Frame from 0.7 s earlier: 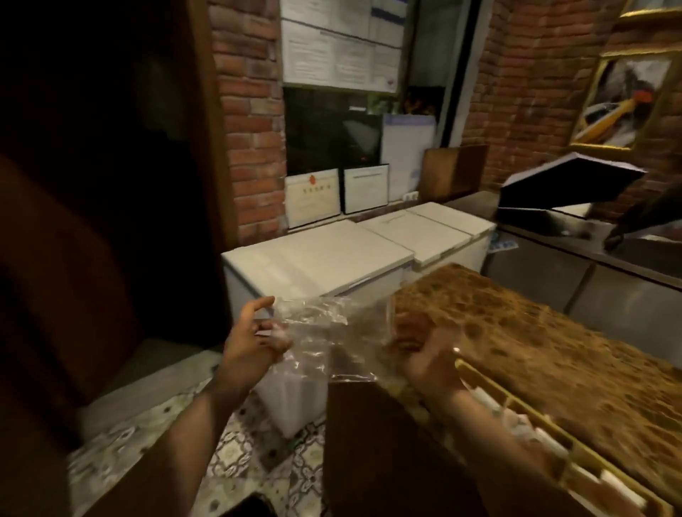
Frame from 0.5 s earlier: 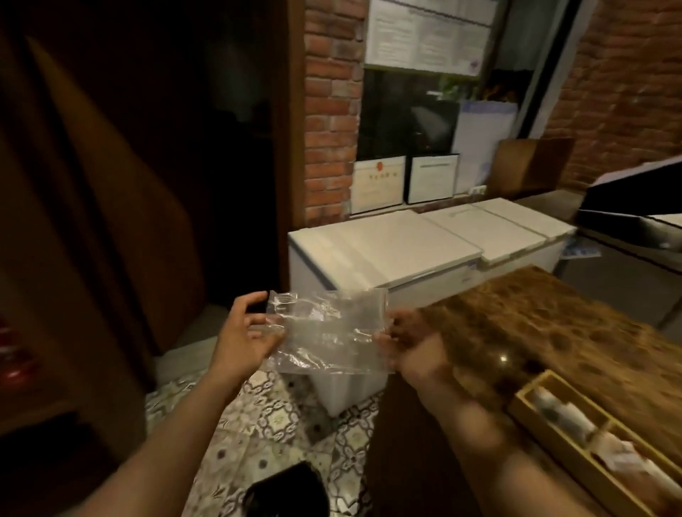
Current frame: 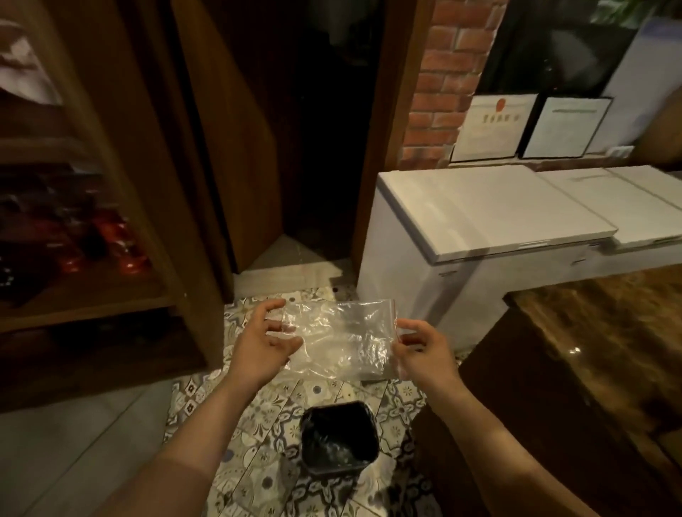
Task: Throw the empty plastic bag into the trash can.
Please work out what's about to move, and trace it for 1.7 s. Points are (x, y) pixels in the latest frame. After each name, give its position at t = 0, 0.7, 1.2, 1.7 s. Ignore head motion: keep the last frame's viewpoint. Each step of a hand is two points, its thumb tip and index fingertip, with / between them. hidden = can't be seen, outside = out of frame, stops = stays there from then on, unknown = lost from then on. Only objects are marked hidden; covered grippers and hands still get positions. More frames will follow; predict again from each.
clear plastic bag: (339, 339) (350, 416) (346, 436) (342, 429)
left hand: (301, 340)/(287, 302) (327, 419)/(314, 394) (325, 436)/(317, 419) (328, 444)/(316, 429)
right hand: (391, 341)/(394, 320) (391, 416)/(388, 404) (378, 440)/(375, 427) (371, 441)/(369, 431)

